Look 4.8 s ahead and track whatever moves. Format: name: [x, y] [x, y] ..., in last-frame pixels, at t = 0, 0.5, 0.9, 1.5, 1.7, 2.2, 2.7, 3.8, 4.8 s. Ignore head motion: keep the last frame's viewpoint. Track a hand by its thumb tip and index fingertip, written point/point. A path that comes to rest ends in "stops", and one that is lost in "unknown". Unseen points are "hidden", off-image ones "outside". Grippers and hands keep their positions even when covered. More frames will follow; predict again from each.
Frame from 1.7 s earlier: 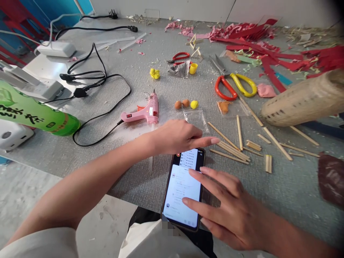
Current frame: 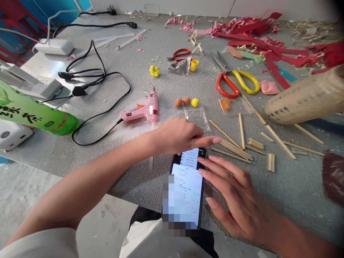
left hand: [222, 142]/[191, 146] [223, 143]/[191, 147] [223, 142]/[191, 146] [222, 142]/[190, 146] [223, 142]/[191, 146] [220, 134]/[190, 146] stops
right hand: [211, 195]/[200, 173] [210, 195]/[199, 173] [210, 195]/[199, 173] [210, 195]/[200, 173] [210, 195]/[199, 173] [211, 195]/[199, 174] [218, 207]/[201, 193] [218, 215]/[199, 198] [214, 188]/[204, 167]

